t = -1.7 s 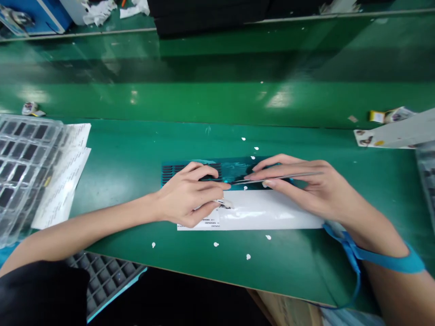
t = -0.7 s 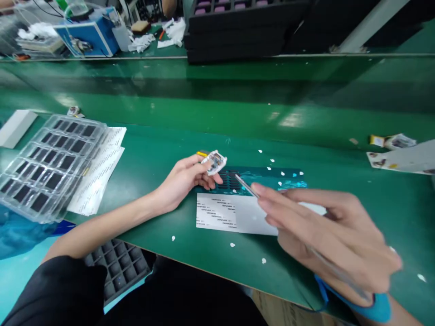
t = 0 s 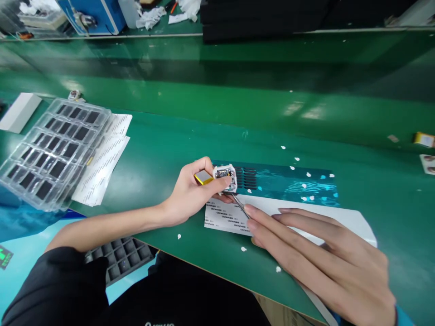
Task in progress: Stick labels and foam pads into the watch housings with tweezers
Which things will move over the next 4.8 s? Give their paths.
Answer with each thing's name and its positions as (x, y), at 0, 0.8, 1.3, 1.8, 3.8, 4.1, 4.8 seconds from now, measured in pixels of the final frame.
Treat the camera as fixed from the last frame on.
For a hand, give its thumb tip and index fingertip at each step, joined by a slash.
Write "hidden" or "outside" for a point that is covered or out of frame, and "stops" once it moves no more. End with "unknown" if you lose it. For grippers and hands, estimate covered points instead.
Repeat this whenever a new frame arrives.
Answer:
metal tweezers: (279, 258) (278, 265) (300, 259) (288, 249) hidden hidden (293, 232)
white watch housing with battery: (226, 178) (230, 181) (231, 178) (230, 180) (173, 99) stops
white watch housing with battery: outside outside outside outside (292, 190) (264, 206) (243, 199)
left hand: (244, 180)/(212, 182) (251, 188)/(217, 189) (250, 185)/(232, 173) (244, 184)/(227, 177) (253, 221)/(266, 179) (251, 215)/(246, 211) (252, 201)/(243, 204)
right hand: (270, 229)/(247, 226) (268, 237)/(244, 233) (280, 234)/(265, 213) (264, 223)/(250, 206) (273, 193)/(289, 201) (255, 200)/(257, 201) (260, 208)/(262, 207)

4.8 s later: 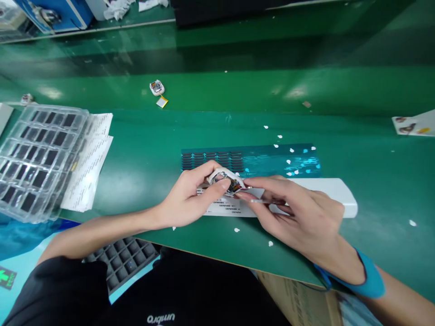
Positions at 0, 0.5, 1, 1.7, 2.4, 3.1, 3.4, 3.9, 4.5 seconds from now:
metal tweezers: (273, 204) (267, 212) (256, 210) (251, 235) (270, 223) (265, 219) (287, 183) (264, 212) (249, 219)
white watch housing with battery: (226, 181) (230, 187) (224, 184) (222, 193) (221, 199) (223, 196) (218, 184) (224, 188) (222, 187)
left hand: (234, 181)/(227, 186) (232, 188)/(242, 183) (229, 190)/(242, 171) (228, 191)/(239, 190) (232, 195)/(237, 199) (230, 193)/(239, 197) (227, 185)/(230, 183) (231, 196)/(228, 182) (232, 196)/(222, 187)
right hand: (243, 187)/(244, 185) (245, 190)/(242, 190) (242, 189)/(232, 181) (251, 221)/(234, 206) (245, 198)/(233, 190) (250, 198)/(235, 187) (272, 172)/(253, 159) (258, 195)/(237, 177) (243, 204)/(232, 177)

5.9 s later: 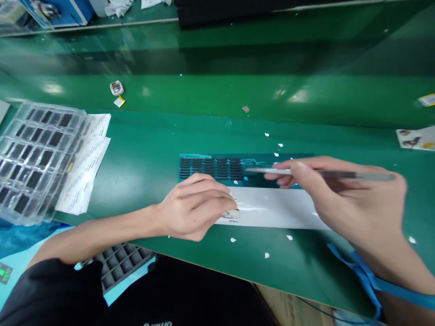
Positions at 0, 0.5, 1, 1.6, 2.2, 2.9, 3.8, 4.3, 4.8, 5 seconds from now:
metal tweezers: (319, 173) (281, 182) (278, 183) (338, 172) (293, 194) (294, 193) (312, 188) (297, 164) (282, 159) (283, 161)
white watch housing with battery: (228, 213) hidden hidden (221, 202) (232, 208) (231, 208) (228, 210) (219, 182) (219, 185) (220, 187)
small white label: hidden hidden hidden (254, 188) (228, 209) (224, 204) hidden hidden hidden hidden
left hand: (221, 209)/(235, 210) (223, 216)/(229, 220) (219, 215)/(227, 218) (229, 206)/(238, 200) (231, 223)/(250, 197) (231, 222)/(248, 195) (228, 207)/(243, 200) (216, 182)/(225, 179) (216, 185)/(222, 186) (218, 185)/(228, 181)
right hand: (288, 161)/(277, 174) (261, 175)/(262, 206) (263, 179)/(267, 212) (309, 168)/(291, 180) (273, 187)/(256, 199) (267, 186)/(254, 206) (297, 182)/(278, 195) (284, 161)/(265, 172) (273, 157)/(263, 176) (272, 159)/(256, 164)

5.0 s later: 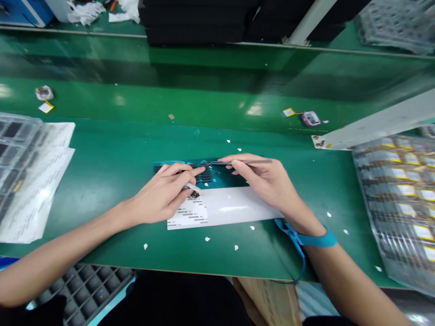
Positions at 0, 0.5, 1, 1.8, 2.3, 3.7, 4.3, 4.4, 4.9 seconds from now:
metal tweezers: (239, 163) (239, 171) (252, 169) (212, 221) (213, 222) (219, 213) (216, 217) (215, 211) (229, 215)
white watch housing with battery: (193, 190) (193, 192) (164, 196) (150, 167) (153, 168) (162, 169) (149, 150) (143, 137) (119, 109)
thin black foam strip: hidden (206, 165) (214, 143) hidden hidden hidden hidden hidden hidden
left hand: (190, 188)/(199, 184) (193, 189)/(206, 173) (177, 177)/(183, 181) (186, 168)/(165, 173) (187, 173)/(169, 178) (180, 169)/(177, 157) (168, 153)/(153, 142) (159, 143)/(146, 129) (160, 148)/(158, 134)
right hand: (231, 162)/(221, 167) (223, 168)/(213, 168) (240, 165)/(228, 157) (217, 216)/(193, 204) (218, 218)/(193, 203) (216, 202)/(198, 191) (215, 201)/(194, 194) (216, 203)/(193, 196) (229, 195)/(214, 189)

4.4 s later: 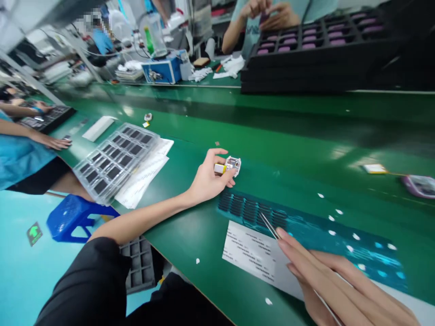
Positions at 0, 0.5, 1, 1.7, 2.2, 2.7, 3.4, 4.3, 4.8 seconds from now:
metal tweezers: (300, 270) (329, 286) (313, 291) (291, 298) (330, 317) (314, 312) (322, 291) (342, 264) (307, 288)
white watch housing with battery: (232, 166) (222, 142) stops
purple watch housing with battery: (420, 186) (420, 186) (401, 186) (272, 250) (280, 245) (271, 241) (268, 240) (271, 252) (268, 245)
left hand: (236, 172)/(226, 157) (232, 176)/(232, 163) (244, 185)/(246, 183) (268, 232)/(282, 221) (282, 249)/(284, 248) (272, 246)/(286, 242) (269, 240)/(282, 238) (276, 249)/(279, 252) (271, 242)/(267, 238)
right hand: (296, 261)/(279, 239) (322, 261)/(320, 244) (381, 172)/(417, 183) (278, 251)/(275, 221) (289, 273)/(293, 241) (283, 263)/(284, 233) (290, 248)/(280, 236) (338, 239)/(316, 212) (300, 263)/(289, 235)

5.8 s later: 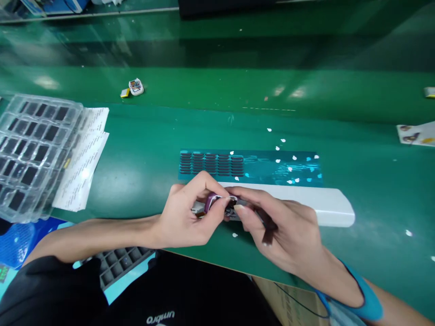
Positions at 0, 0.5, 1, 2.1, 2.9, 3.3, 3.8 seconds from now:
metal tweezers: (267, 231) (270, 215) (349, 217) (266, 176) (307, 166) (300, 178) (297, 179)
purple watch housing with battery: (221, 206) (228, 208) (242, 235) hidden (225, 191) (233, 197) (233, 196)
small white label: hidden hidden hidden hidden (248, 193) (230, 198) hidden
left hand: (229, 200)/(226, 203) (235, 212)/(234, 205) (248, 234)/(248, 228) (226, 208)/(229, 213) (233, 197)/(242, 189) (231, 207)/(249, 185) (231, 207)/(249, 182)
right hand: (239, 203)/(227, 192) (243, 197)/(238, 199) (362, 184)/(294, 213) (240, 182)/(241, 192) (286, 166)/(271, 181) (263, 177)/(252, 189) (260, 176)/(248, 188)

